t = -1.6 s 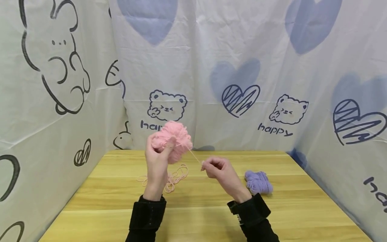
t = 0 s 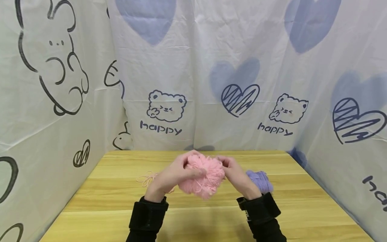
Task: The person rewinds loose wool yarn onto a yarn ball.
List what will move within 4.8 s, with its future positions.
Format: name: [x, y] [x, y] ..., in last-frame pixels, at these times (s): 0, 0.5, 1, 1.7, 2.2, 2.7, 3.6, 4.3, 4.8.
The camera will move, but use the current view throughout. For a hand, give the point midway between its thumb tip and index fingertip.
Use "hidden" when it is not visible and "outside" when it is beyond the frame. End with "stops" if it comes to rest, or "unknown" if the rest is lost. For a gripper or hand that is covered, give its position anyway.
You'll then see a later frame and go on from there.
pink yarn ball: [203, 176] [197, 169] [188, 151] [195, 156] [204, 180] [201, 176] [193, 154] [200, 162] [202, 180]
left hand: [203, 168] [198, 163] [185, 144] [192, 149] [205, 174] [206, 173] [192, 147] [197, 153] [203, 173]
right hand: [209, 167] [213, 161] [200, 171] [203, 178] [212, 175] [216, 164] [203, 176] [204, 183] [209, 185]

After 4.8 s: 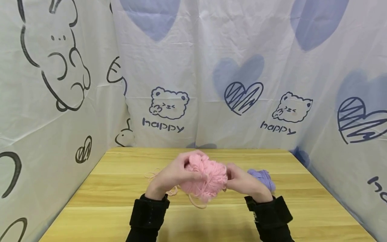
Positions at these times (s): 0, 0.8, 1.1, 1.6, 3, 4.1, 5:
pink yarn ball: [205, 177] [200, 176] [199, 166] [199, 154] [206, 182] [203, 160] [196, 150]
left hand: [206, 171] [205, 173] [203, 162] [199, 147] [210, 176] [204, 154] [193, 142]
right hand: [212, 183] [213, 165] [211, 165] [206, 171] [219, 169] [214, 161] [202, 178]

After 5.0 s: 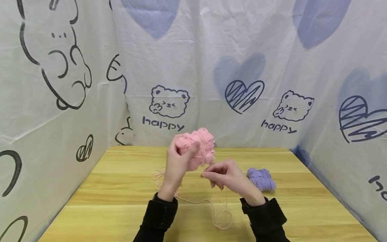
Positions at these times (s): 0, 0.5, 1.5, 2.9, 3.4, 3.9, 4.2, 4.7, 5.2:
pink yarn ball: [197, 149] [201, 160] [207, 177] [197, 156] [188, 148] [184, 144] [184, 143] [191, 149] [199, 169]
left hand: [194, 141] [200, 149] [210, 169] [197, 148] [186, 139] [179, 136] [178, 135] [185, 139] [198, 158]
right hand: [203, 177] [208, 179] [221, 165] [217, 163] [207, 169] [200, 176] [199, 177] [201, 176] [210, 175]

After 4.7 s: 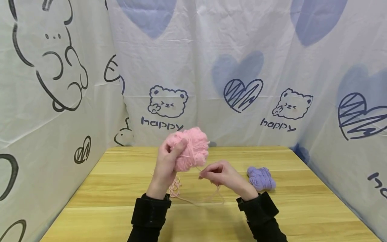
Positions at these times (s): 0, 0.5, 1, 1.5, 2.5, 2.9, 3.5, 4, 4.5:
pink yarn ball: [189, 149] [197, 170] [198, 192] [197, 174] [185, 147] [189, 151] [198, 178] [197, 181] [191, 159]
left hand: [184, 139] [197, 159] [204, 186] [202, 166] [179, 140] [185, 142] [200, 168] [203, 174] [191, 151]
right hand: [200, 177] [209, 175] [223, 168] [219, 163] [200, 179] [200, 177] [211, 177] [220, 165] [212, 170]

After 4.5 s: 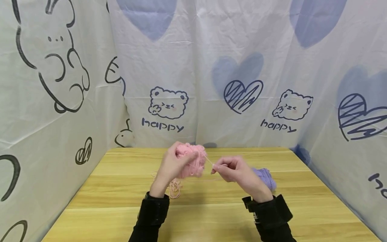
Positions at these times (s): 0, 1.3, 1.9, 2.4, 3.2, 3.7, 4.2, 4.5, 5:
pink yarn ball: [191, 160] [179, 145] [178, 148] [194, 177] [195, 168] [191, 156] [194, 154] [198, 158] [200, 174]
left hand: [191, 152] [171, 134] [173, 136] [197, 167] [197, 161] [187, 147] [189, 144] [194, 149] [200, 166]
right hand: [212, 171] [202, 176] [205, 177] [214, 167] [212, 163] [202, 173] [199, 176] [203, 177] [214, 180]

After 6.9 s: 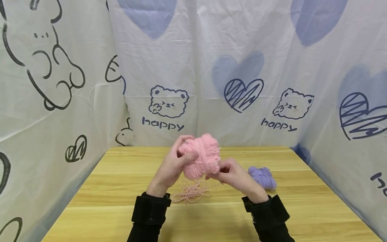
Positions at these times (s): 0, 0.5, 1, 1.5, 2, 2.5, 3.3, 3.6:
pink yarn ball: [200, 157] [199, 175] [200, 177] [199, 161] [195, 150] [199, 157] [203, 177] [203, 180]
left hand: [194, 147] [199, 168] [204, 169] [196, 153] [186, 144] [193, 147] [204, 166] [205, 170]
right hand: [206, 176] [212, 181] [219, 166] [209, 169] [201, 177] [207, 178] [212, 177] [214, 171]

